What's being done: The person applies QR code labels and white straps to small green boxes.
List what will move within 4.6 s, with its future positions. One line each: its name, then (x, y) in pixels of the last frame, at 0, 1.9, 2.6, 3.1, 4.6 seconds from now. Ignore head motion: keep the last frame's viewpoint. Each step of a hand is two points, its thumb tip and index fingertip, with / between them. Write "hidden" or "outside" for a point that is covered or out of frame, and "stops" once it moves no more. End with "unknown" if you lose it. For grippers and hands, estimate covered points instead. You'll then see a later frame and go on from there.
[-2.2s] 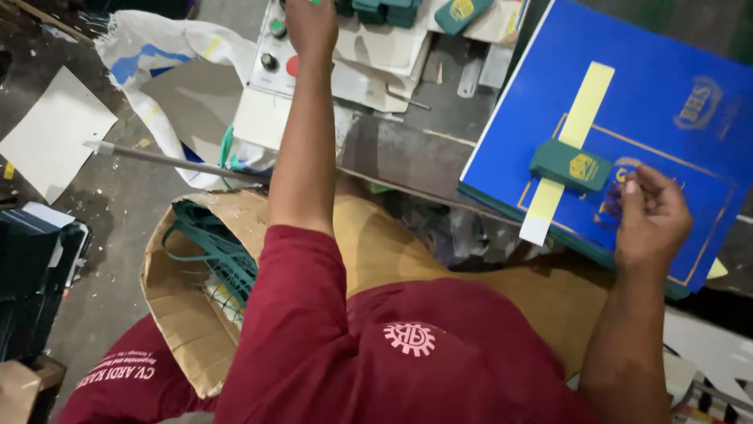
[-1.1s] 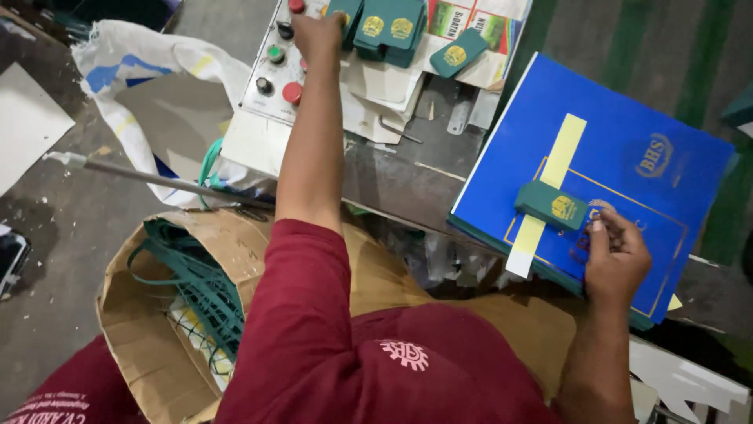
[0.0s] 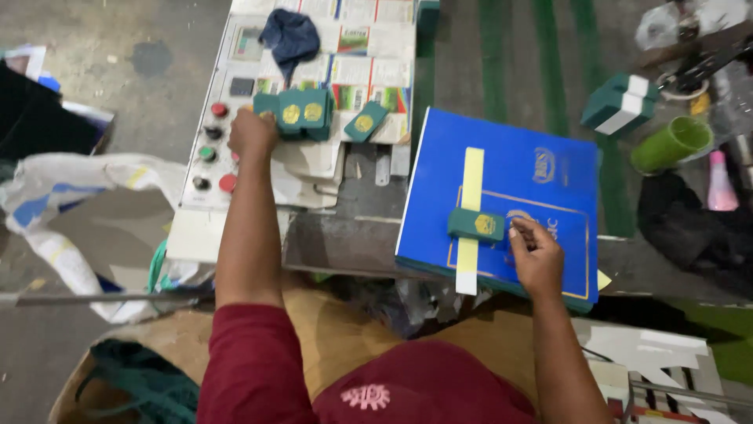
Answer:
stack of green cards with gold emblem: (267, 110) hidden (327, 237) (323, 230) (334, 237)
right hand: (513, 229)/(517, 218) (554, 232)/(555, 224) (334, 260)/(341, 212) (338, 245)/(338, 210) (349, 246)/(349, 212)

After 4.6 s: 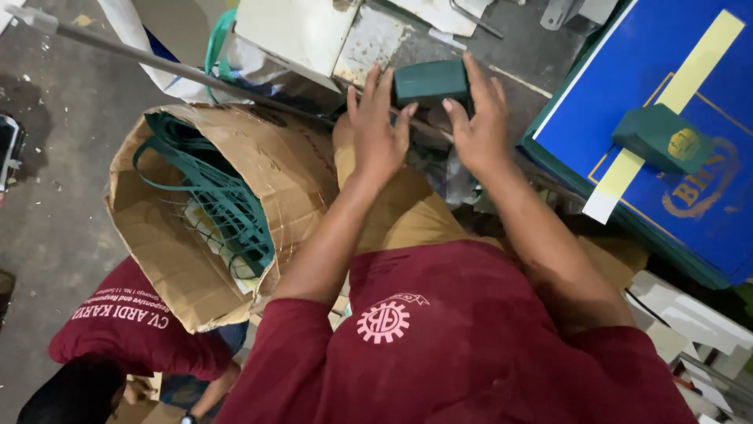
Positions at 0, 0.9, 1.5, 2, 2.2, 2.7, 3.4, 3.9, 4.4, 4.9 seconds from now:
stack of green cards with gold emblem: (431, 84) (443, 161) (437, 169) (435, 175) (432, 176) (429, 179) (459, 188) (454, 193) (444, 194) (469, 177)
left hand: (406, 107)/(385, 69) (407, 108)/(433, 140) (424, 110)/(446, 148) (427, 112)/(450, 153) (428, 112)/(450, 154) (428, 111)/(445, 159) (425, 121)/(449, 153) (438, 117)/(459, 168) (440, 116)/(458, 169) (430, 113)/(455, 152)
right hand: (450, 102)/(470, 52) (458, 180)/(466, 144) (478, 178)/(475, 154) (486, 183)/(478, 158) (487, 184)/(476, 160) (490, 188)/(475, 168) (476, 204)/(481, 169) (500, 185)/(484, 173) (505, 184)/(481, 174) (507, 185)/(496, 154)

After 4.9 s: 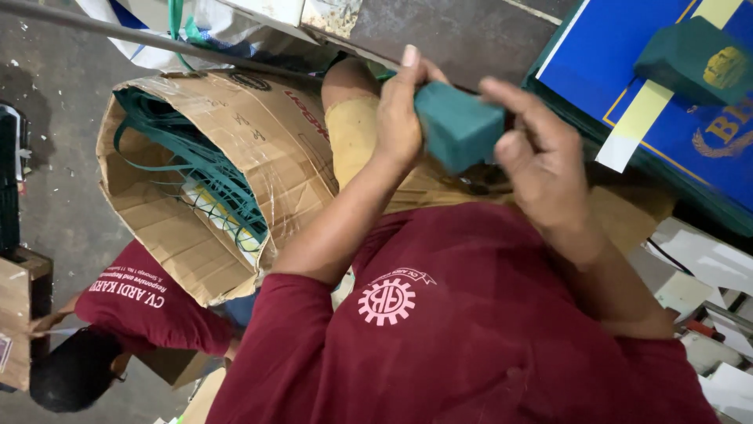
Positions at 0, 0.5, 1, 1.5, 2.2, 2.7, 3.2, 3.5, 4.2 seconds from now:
stack of green cards with gold emblem: (458, 125) (488, 78) (505, 90) (514, 84) (526, 101) (529, 84) (454, 53) (442, 42) (443, 36)
left hand: (410, 55)/(446, 99) (444, 103)/(435, 60) (530, 195)/(518, 134) (522, 192)/(522, 140) (537, 200)/(528, 136) (527, 201)/(528, 146) (437, 71)/(433, 14) (430, 62)/(420, 7) (426, 66)/(407, 9)
right hand: (494, 128)/(483, 94) (502, 108)/(525, 55) (528, 123)/(542, 51) (524, 108)/(551, 50) (544, 119)/(560, 54) (545, 106)/(571, 44) (465, 82)/(487, 22) (459, 68)/(483, 5) (471, 64)/(498, 4)

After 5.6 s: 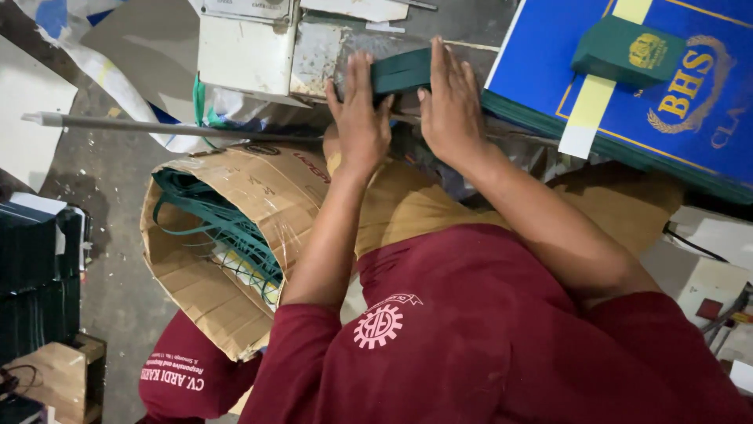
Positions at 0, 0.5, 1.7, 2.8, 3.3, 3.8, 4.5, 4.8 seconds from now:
stack of green cards with gold emblem: (399, 72) (398, 73) (611, 24) (614, 22) (618, 22) (617, 20) (615, 28) (615, 28)
left hand: (386, 99)/(367, 58) (387, 97)/(354, 61) (576, 32)/(553, 9) (601, 14)/(565, 3) (603, 19)/(569, 5) (607, 19)/outside (562, 62)/outside (563, 63)/outside
right hand: (423, 94)/(440, 41) (426, 93)/(440, 42) (651, 41)/(666, 7) (660, 30)/(665, 14) (667, 19)/(668, 18) (655, 24)/(659, 20) (661, 28)/(662, 23) (659, 35)/(661, 21)

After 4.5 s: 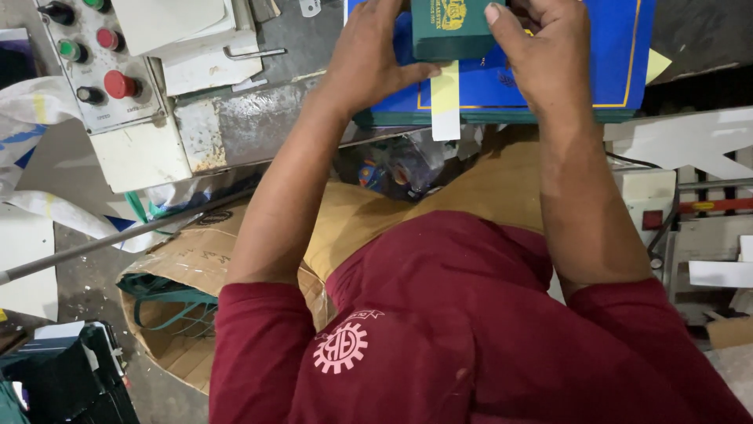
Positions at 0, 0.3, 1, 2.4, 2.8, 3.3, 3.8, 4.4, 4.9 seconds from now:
stack of green cards with gold emblem: (455, 24) (456, 23) (454, 26) (457, 30) (458, 32) (455, 30) (448, 41) (448, 41) (441, 41)
white and yellow paper strap: (445, 82) (445, 82) (445, 82) (445, 82) (445, 82) (445, 82) (437, 3) outside (435, 28)
left hand: (429, 66)/outside (429, 67)/outside (425, 74)/(413, 7) (443, 60)/(427, 2) (439, 63)/(441, 17) (438, 61)/(439, 20) (431, 69)/(429, 32) (430, 71)/(429, 34) (430, 66)/(419, 34)
right hand: (491, 13)/(493, 6) (495, 17)/(494, 3) (493, 20)/(495, 8) (480, 54)/outside (476, 58)/(482, 2) (483, 29)/outside outside outside (468, 43)/(449, 24)

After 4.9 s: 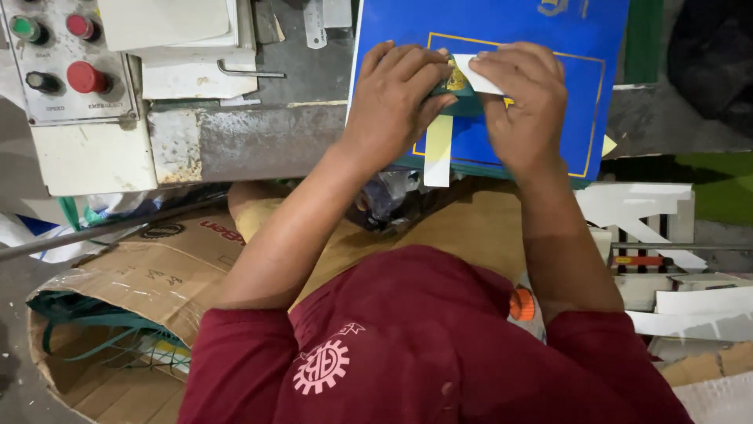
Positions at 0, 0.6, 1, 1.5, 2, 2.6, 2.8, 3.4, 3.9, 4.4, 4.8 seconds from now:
stack of green cards with gold emblem: (464, 82) (469, 84) (470, 79) (471, 78) (472, 75) (461, 71) (463, 72) (456, 67) (453, 74) (462, 86) (467, 94)
white and yellow paper strap: (468, 71) (468, 83) (468, 77) (468, 75) (449, 117) stops
left hand: (450, 102)/(448, 72) (451, 105)/(451, 76) (450, 102)/(449, 75) (451, 101)/(452, 73) (450, 87)/(446, 71) (450, 62)/(400, 41) (449, 59)/(399, 48) (446, 59)/(395, 31) (451, 63)/(410, 57) (456, 78)/(418, 64) (469, 92)/(430, 63)
right hand: (484, 89)/(474, 70) (485, 109)/(467, 88) (486, 104)/(466, 88) (490, 107)/(467, 87) (495, 72)/(523, 33) (476, 75)/(483, 55) (481, 73)/(485, 57) (477, 78)/(476, 61) (472, 78)/(467, 68) (483, 89)/(475, 75) (488, 97)/(483, 80)

